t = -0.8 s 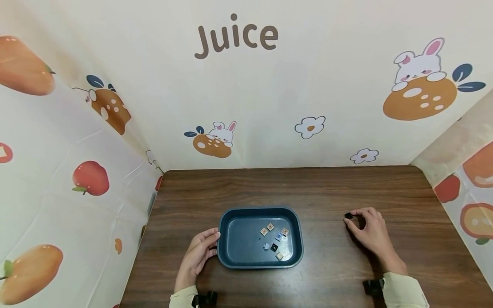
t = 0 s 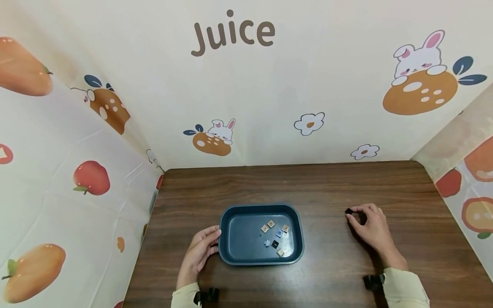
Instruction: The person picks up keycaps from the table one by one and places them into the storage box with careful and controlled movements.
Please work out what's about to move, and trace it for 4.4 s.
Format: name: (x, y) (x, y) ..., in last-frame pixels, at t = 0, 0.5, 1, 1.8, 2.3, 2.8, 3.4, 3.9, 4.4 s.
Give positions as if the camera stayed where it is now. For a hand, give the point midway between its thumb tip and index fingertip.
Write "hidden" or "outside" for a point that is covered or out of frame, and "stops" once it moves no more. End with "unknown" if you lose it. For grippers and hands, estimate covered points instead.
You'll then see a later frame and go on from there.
black keycap: (349, 210) (345, 211) (331, 207) (303, 213) (290, 220) (280, 225) (273, 232) (270, 237) (271, 237)
right hand: (353, 215) (350, 216) (335, 212) (305, 218) (292, 224) (282, 230) (274, 236) (270, 241) (268, 241)

